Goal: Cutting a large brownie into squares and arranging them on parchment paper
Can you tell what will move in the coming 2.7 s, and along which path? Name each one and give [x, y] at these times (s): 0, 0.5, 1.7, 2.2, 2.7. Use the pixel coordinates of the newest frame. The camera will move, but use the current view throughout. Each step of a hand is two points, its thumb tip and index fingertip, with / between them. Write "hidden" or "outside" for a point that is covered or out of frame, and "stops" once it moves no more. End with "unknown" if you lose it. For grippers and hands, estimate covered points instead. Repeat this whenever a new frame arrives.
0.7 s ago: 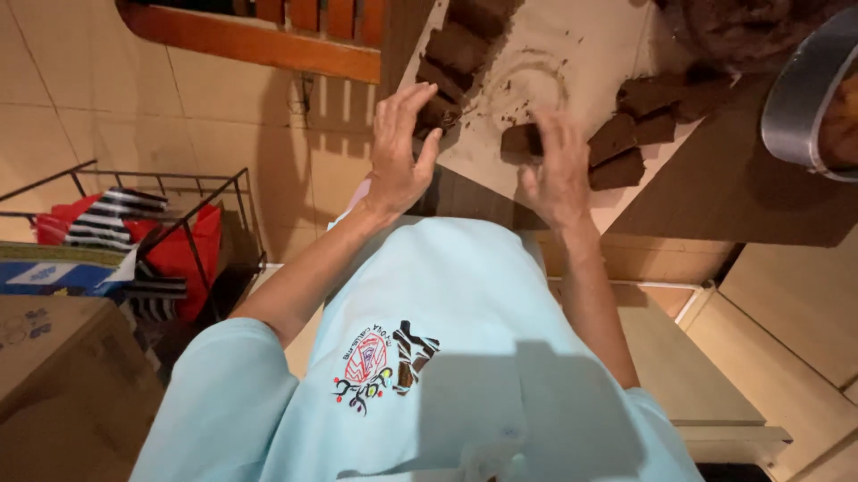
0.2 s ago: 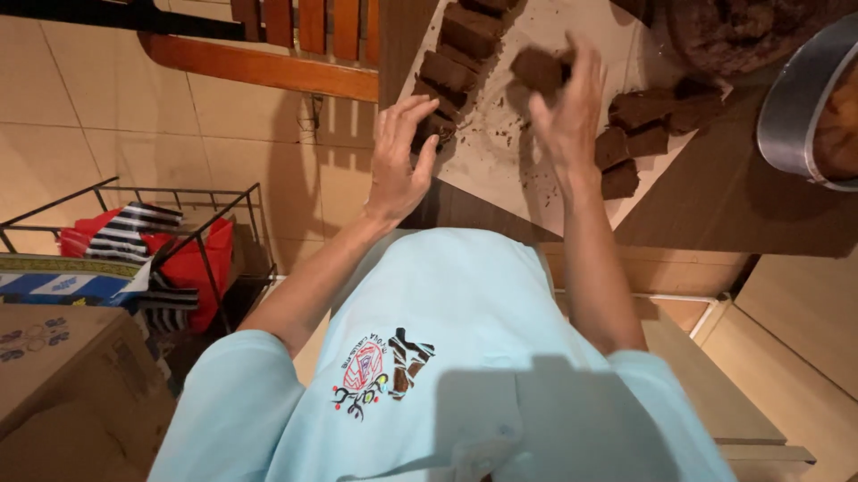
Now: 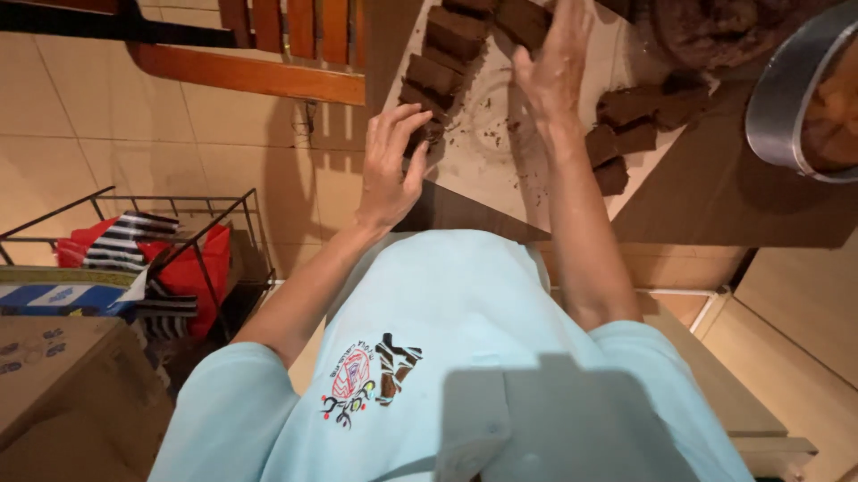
brownie piece: [523, 21] [530, 42] hidden hidden hidden
brownie piece: [601, 143] [601, 143] [569, 13] [549, 8] hidden
left hand: [423, 142]/[431, 118] [519, 167]/[532, 140] [538, 20]/outside unknown
right hand: [524, 44]/outside [644, 123]/[655, 102] [576, 48]/[607, 7] [561, 29]/outside [679, 143]/[687, 127]

